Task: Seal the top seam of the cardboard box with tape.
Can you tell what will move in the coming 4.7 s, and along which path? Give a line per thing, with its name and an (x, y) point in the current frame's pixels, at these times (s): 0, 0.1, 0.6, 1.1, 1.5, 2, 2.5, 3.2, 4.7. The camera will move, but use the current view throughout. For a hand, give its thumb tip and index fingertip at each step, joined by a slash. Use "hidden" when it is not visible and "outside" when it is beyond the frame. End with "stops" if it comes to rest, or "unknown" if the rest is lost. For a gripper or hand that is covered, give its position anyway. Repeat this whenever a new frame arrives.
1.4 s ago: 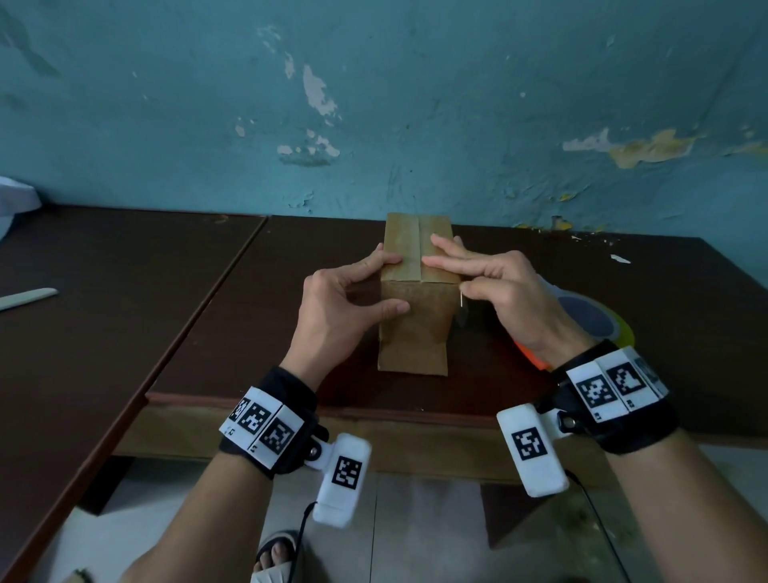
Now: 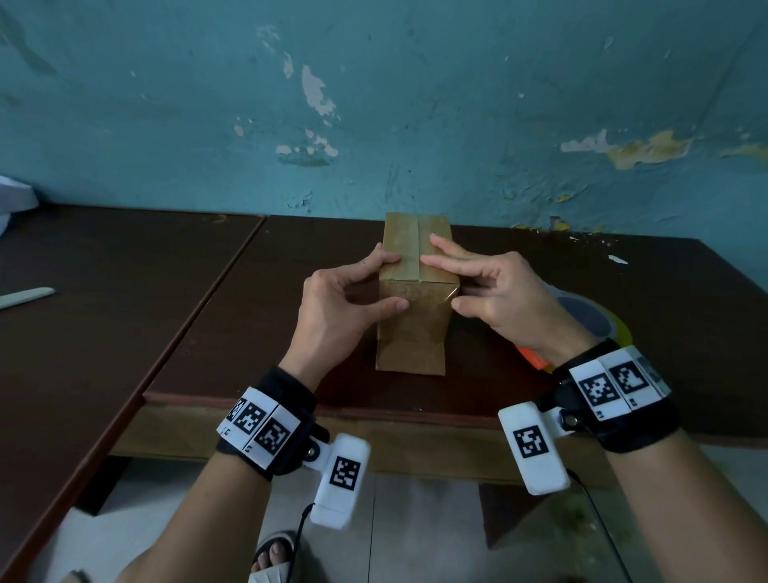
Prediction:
left hand: (405, 303)/(394, 254) (404, 302)/(392, 253) (407, 304)/(394, 253) (412, 305)/(393, 251) (413, 296)/(392, 249) (416, 296)/(396, 249) (418, 283)/(399, 250) (416, 283)/(395, 252) (452, 311)/(396, 240)
right hand: (450, 311)/(423, 259) (448, 307)/(423, 257) (430, 306)/(423, 257) (427, 306)/(423, 257) (428, 302)/(423, 258) (433, 298)/(425, 256) (431, 308)/(426, 256) (431, 305)/(426, 255) (443, 288)/(424, 252)

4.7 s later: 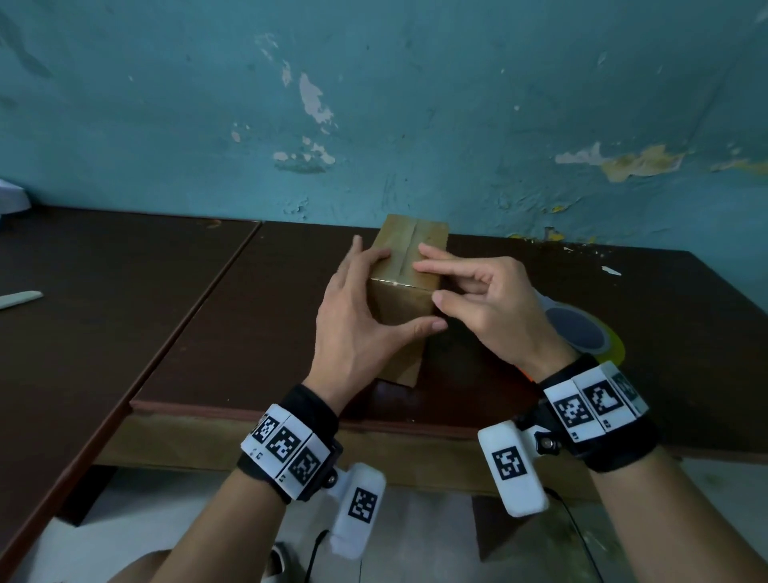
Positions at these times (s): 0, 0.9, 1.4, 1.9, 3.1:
small brown cardboard box: (406, 293) (390, 274) (388, 297) (398, 307) (399, 320)
left hand: (445, 322)/(390, 250) (334, 237)/(338, 256) (323, 244)/(353, 271) (310, 236)/(346, 253) (278, 238)/(331, 254)
right hand: (436, 298)/(418, 262) (451, 266)/(462, 238) (434, 335)/(439, 244) (455, 268)/(461, 263) (500, 236)/(479, 268)

